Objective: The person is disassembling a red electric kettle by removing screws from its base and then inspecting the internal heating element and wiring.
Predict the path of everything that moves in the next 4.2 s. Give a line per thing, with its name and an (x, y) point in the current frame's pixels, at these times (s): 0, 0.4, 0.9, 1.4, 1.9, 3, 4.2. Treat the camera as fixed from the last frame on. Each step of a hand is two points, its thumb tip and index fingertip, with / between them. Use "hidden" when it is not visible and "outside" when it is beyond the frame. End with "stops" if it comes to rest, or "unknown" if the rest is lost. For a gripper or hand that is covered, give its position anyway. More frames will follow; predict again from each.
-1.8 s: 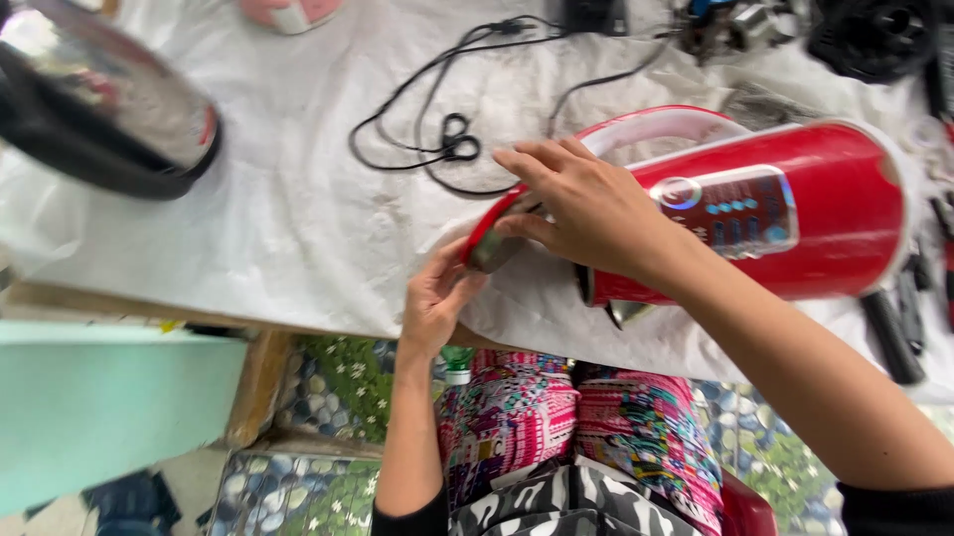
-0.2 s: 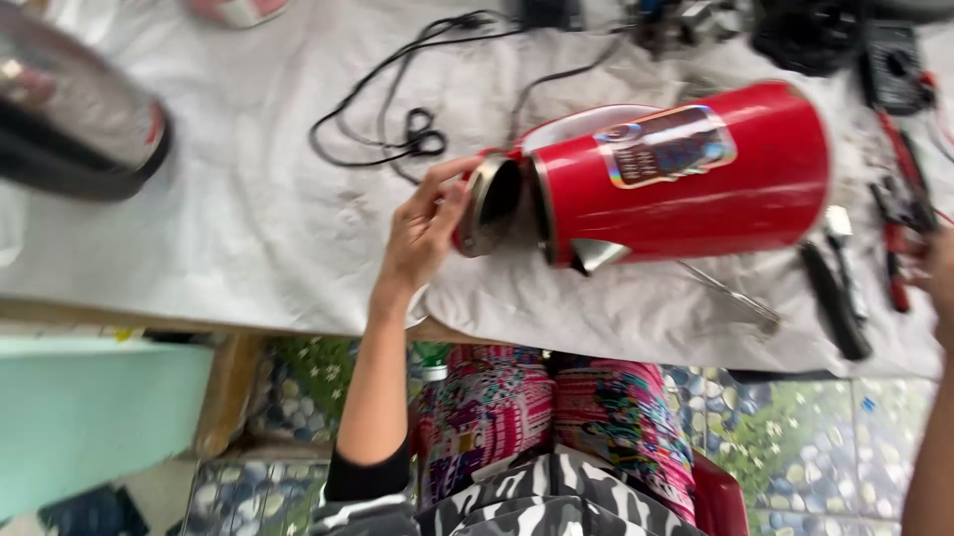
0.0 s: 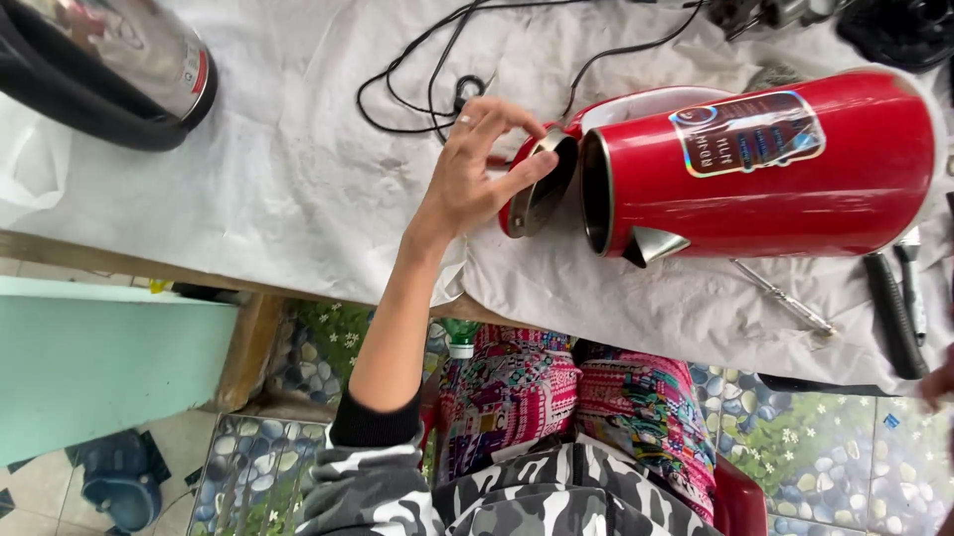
red electric kettle with hinged lid: (738, 176) (723, 172) (695, 175) (709, 183) (706, 178) (701, 168) (714, 163)
black-handled screwdriver: (871, 219) (575, 284) (574, 280) (631, 301) (630, 300) (660, 290) hidden
left hand: (556, 157)/(545, 139) (544, 153)/(543, 141) (538, 185)/(560, 147) (589, 203)/(584, 158) (587, 198)/(572, 159) (598, 188)/(554, 167) (562, 199)/(559, 145)

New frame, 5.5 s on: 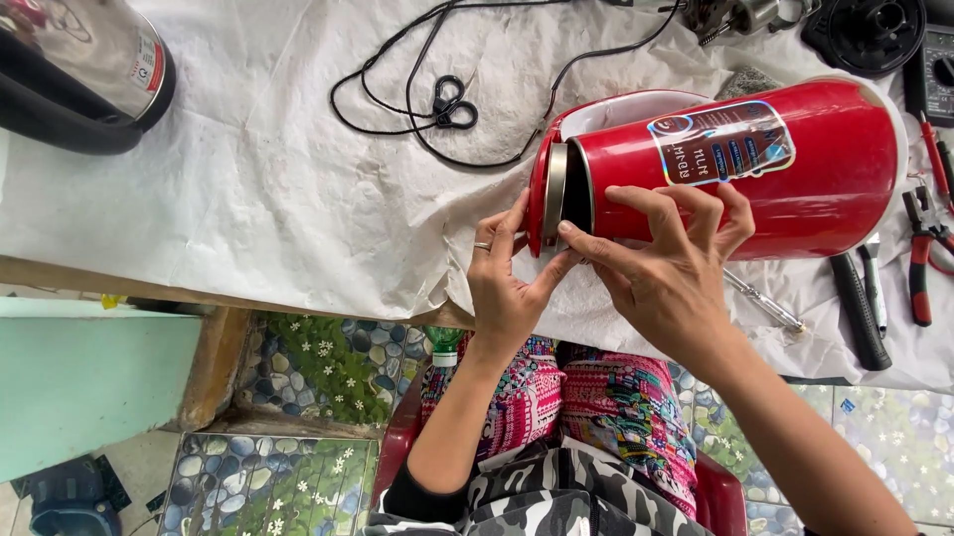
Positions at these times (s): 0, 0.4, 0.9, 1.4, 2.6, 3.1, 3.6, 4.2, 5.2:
red electric kettle with hinged lid: (723, 176) (728, 175) (735, 183) (744, 185) (739, 153) (803, 89) (778, 110) (776, 144) (792, 147)
black-handled screwdriver: hidden (660, 297) (660, 297) (660, 297) (660, 297) (660, 297) (660, 297) (660, 297) (678, 327)
left hand: (569, 248)/(524, 195) (562, 225)/(527, 182) (558, 221)/(542, 187) (560, 230)/(542, 198) (482, 153)/(502, 165) (441, 90)/(470, 97) (437, 170)/(465, 164) (480, 257)/(483, 227) (533, 263)/(520, 253)
right hand: (578, 251)/(567, 229) (540, 173)/(525, 157) (553, 179)/(530, 168) (563, 195)/(538, 182) (751, 276)/(792, 232) (820, 191)/(910, 111) (686, 316)/(759, 253) (700, 314)/(816, 250) (667, 345)/(658, 319)

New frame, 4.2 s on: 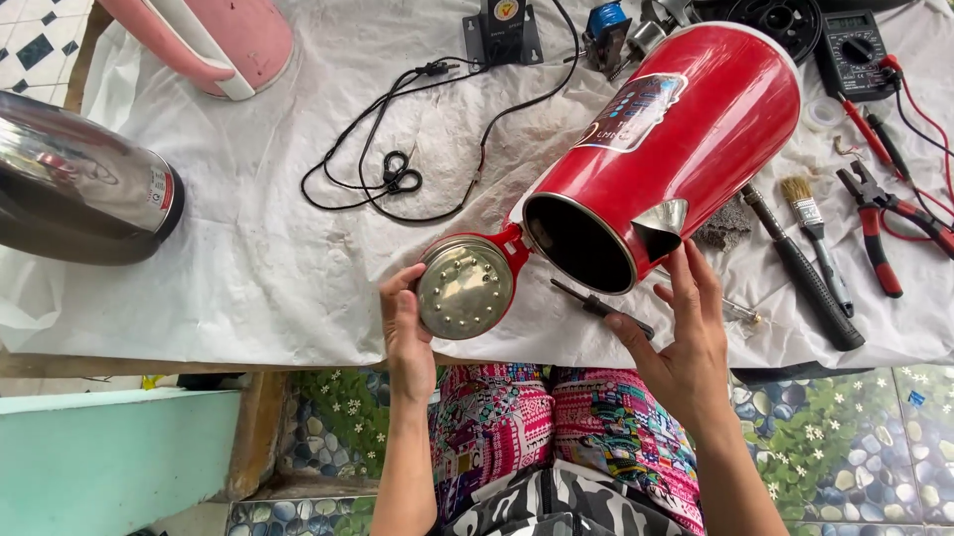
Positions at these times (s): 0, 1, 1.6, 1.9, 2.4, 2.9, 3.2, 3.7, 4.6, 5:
red electric kettle with hinged lid: (648, 156) (655, 157) (657, 151) (652, 149) (643, 158) (647, 175) (652, 176) (651, 177) (638, 167) (638, 172)
black-handled screwdriver: (599, 307) (588, 331) (887, 301) (764, 256) (741, 269) stops
thin silver tester screwdriver: (736, 310) (736, 310) (736, 310) (736, 310) (685, 336) (547, 320) (540, 315) (538, 304) (547, 302) (539, 303)
left hand: (416, 295)/(421, 269) (455, 293)/(452, 286) (448, 272)/(445, 269) (455, 273)/(451, 271) (459, 283)/(452, 278) (474, 302)/(456, 287) (478, 302)/(457, 287) stops
right hand: (614, 315)/(686, 242) (597, 349)/(594, 327) (867, 315)/(880, 291) (756, 283)/(773, 257) (686, 372)/(687, 349) (581, 346)/(564, 322) (576, 340)/(561, 317) (580, 325)/(563, 307) (587, 327)/(562, 304) (579, 321)/(558, 311)

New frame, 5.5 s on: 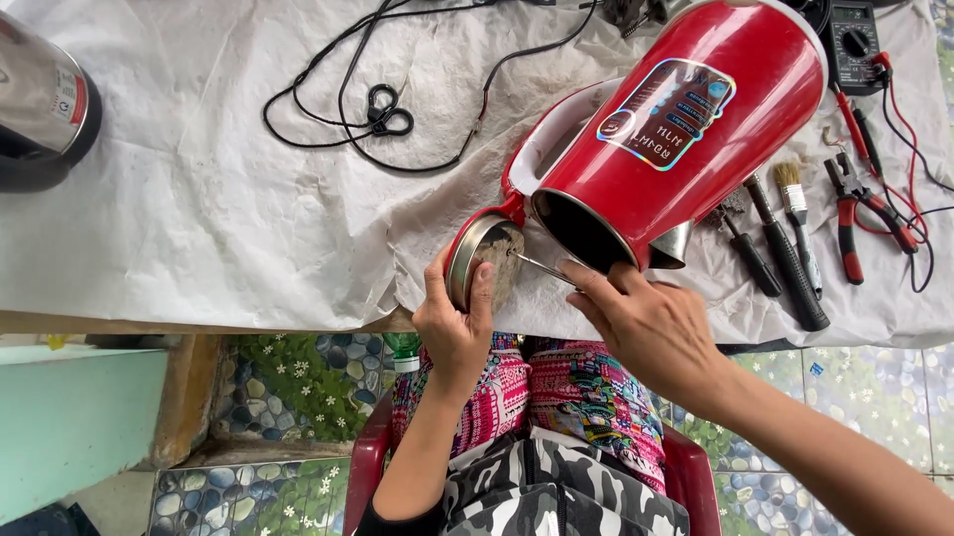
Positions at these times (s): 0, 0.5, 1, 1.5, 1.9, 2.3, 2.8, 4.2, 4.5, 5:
red electric kettle with hinged lid: (674, 141) (673, 138) (677, 139) (662, 134) (663, 132) (655, 132) (662, 128) stops
thin silver tester screwdriver: (560, 275) (558, 280) (561, 269) (555, 256) (541, 254) (539, 248) (546, 260) stops
left hand: (486, 266)/(457, 243) (487, 267)/(458, 244) (489, 263)/(459, 241) (473, 245)/(442, 225) (470, 245)/(442, 224) (460, 245)/(439, 219) (449, 245)/(445, 214) stops
right hand: (575, 296)/(558, 267) (576, 298)/(552, 272) (597, 293)/(555, 267) (574, 272)/(552, 258) (572, 276)/(553, 262) (573, 261)/(546, 242) (567, 280)/(545, 247) (567, 278)/(539, 249) (564, 273)/(538, 245) (564, 268)/(538, 245)

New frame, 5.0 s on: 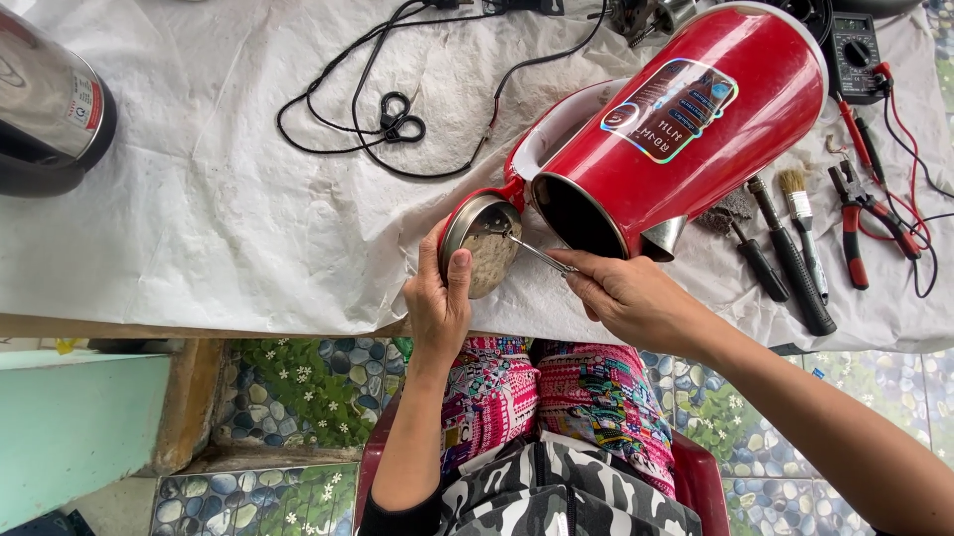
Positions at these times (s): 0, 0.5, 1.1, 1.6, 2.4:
thin silver tester screwdriver: (555, 262) (549, 257) (554, 256) (550, 255) (540, 249)
right hand: (573, 274)/(547, 251) (569, 266)/(549, 255) (581, 274)/(545, 245) (579, 271)/(568, 260) (556, 262)/(560, 261)

